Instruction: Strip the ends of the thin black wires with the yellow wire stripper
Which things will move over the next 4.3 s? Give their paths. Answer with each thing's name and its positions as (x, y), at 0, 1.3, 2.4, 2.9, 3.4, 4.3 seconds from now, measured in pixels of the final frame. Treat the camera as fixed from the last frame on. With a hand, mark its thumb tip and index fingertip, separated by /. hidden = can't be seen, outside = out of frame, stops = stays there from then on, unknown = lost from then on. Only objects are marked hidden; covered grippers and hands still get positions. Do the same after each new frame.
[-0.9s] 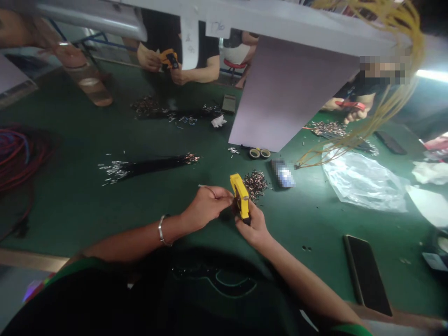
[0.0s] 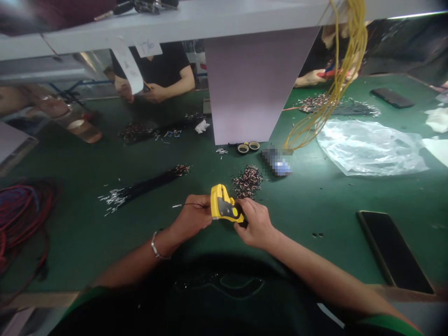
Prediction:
yellow and black wire stripper: (230, 209) (246, 191) (237, 206) stops
thin black wire: (193, 203) (200, 195) (185, 194) stops
left hand: (225, 214)/(221, 216) (224, 197)/(224, 197) (207, 194)/(210, 197) stops
right hand: (239, 220)/(234, 206) (243, 207)/(242, 200) (245, 236)/(226, 219) (242, 236)/(226, 221) (240, 237)/(228, 223) (240, 238)/(231, 227)

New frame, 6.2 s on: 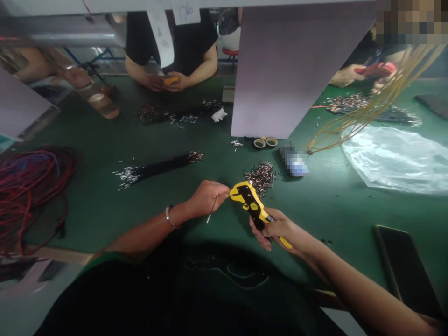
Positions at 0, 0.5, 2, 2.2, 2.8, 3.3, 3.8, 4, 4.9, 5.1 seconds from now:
yellow and black wire stripper: (255, 208) (261, 210) (263, 211) (263, 211) (262, 207) (263, 209) (268, 214) (269, 207) (269, 201) (271, 195)
thin black wire: (215, 199) (217, 201) (216, 203) (219, 205) (216, 202) (214, 199) (204, 179) (202, 177) (223, 205) (223, 205)
left hand: (230, 193)/(225, 203) (232, 195)/(231, 202) (231, 197)/(232, 202) (233, 198)/(234, 203) (232, 196)/(233, 200) (228, 191)/(227, 195) (221, 179)/(219, 182) (221, 177)/(219, 179) (240, 208)/(238, 214) (241, 208)/(237, 217)
right hand: (267, 237)/(256, 226) (272, 241)/(259, 227) (277, 246)/(262, 232) (275, 244)/(261, 230) (276, 241)/(261, 227) (282, 240)/(267, 225) (273, 242)/(259, 223) (267, 235)/(254, 214) (258, 227)/(251, 207) (257, 223)/(251, 203)

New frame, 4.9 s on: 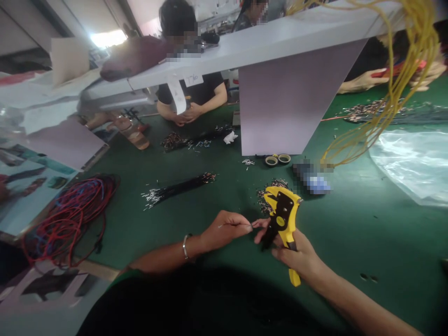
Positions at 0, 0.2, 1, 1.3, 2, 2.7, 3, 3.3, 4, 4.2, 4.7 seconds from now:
yellow and black wire stripper: (283, 221) (283, 215) (286, 218) (288, 215) (269, 229) (268, 230) stops
thin black wire: (234, 225) (235, 225) (235, 227) (224, 212) (221, 211) (219, 217) (220, 217) (220, 214) (222, 217) stops
left hand: (252, 228)/(251, 235) (252, 228)/(250, 239) (254, 235)/(255, 239) (244, 217)/(245, 220) (239, 210)/(243, 212) (236, 209)/(241, 213) (237, 208)/(241, 213) (239, 209)/(242, 210) (238, 208)/(240, 212) (240, 211)/(240, 216) (241, 213)/(239, 219)
right hand: (273, 251)/(263, 227) (270, 246)/(262, 224) (275, 247)/(264, 230) (276, 244)/(267, 219) (263, 248)/(255, 233) (266, 258)/(251, 233) (270, 263)/(252, 237) (273, 262)/(253, 237) (275, 265)/(254, 240) (275, 266)/(254, 242) (262, 258)/(256, 250)

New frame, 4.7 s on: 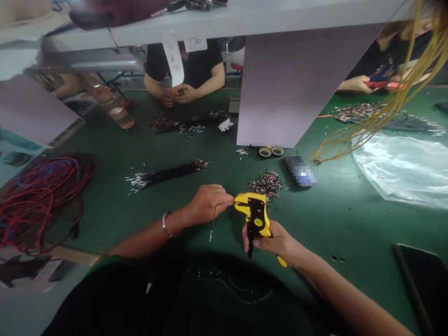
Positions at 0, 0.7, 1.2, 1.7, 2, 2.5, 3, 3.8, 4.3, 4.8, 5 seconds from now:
yellow and black wire stripper: (258, 221) (258, 224) (255, 223) (253, 224) (252, 224) (250, 223) (249, 220) stops
right hand: (252, 244)/(246, 236) (246, 243)/(250, 239) (247, 241)/(250, 238) (246, 240)/(250, 238) (244, 240)/(249, 239) (242, 236)/(248, 235) (243, 234)/(247, 234) stops

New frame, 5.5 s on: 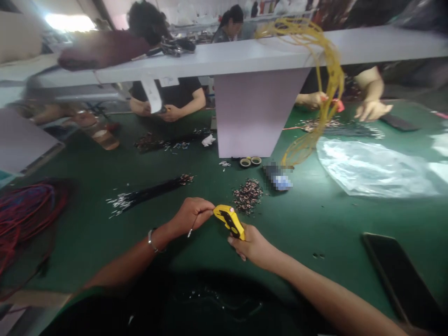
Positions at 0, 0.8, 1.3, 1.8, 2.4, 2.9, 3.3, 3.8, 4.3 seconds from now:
yellow and black wire stripper: (233, 224) (238, 222) (239, 222) (242, 223) (242, 220) (243, 217) (300, 197) (237, 223) (213, 249)
thin black wire: (197, 215) (201, 211) (200, 211) (202, 209) (201, 209) (200, 210) (194, 197) (188, 196) (169, 195)
left hand: (215, 210)/(216, 214) (215, 211)/(216, 216) (216, 213)/(217, 216) (215, 211)/(216, 214) (215, 211)/(217, 213) (217, 211)/(217, 214) (208, 198)/(208, 201) (205, 199)/(201, 199) (190, 202)/(188, 202)
right hand: (229, 241)/(234, 238) (231, 238)/(239, 239) (235, 240)/(241, 243) (235, 238)/(242, 244) (239, 234)/(241, 241) (242, 230)/(240, 237) (281, 213)/(277, 215) (230, 245)/(232, 234) (219, 261)/(218, 246)

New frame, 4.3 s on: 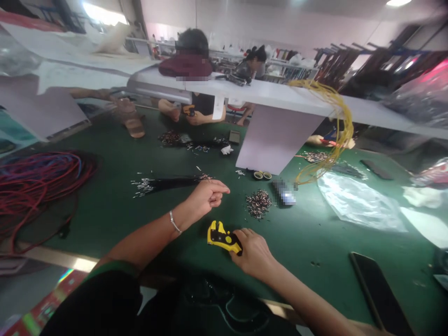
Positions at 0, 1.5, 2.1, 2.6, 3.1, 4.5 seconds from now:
yellow and black wire stripper: (228, 240) (229, 247) (232, 246) (233, 244) (254, 235) (244, 237)
thin black wire: (211, 182) (207, 185) (204, 182) (210, 186) (211, 185) (228, 197)
left hand: (228, 192)/(226, 191) (228, 199)/(221, 199) (225, 195)/(219, 194) (229, 198)/(226, 196) (231, 193)/(229, 193) (242, 209)/(242, 211)
right hand: (234, 251)/(233, 238) (230, 257)/(231, 237) (239, 256)/(236, 240) (242, 255)/(236, 239) (257, 241)/(249, 233) (251, 226)/(246, 220)

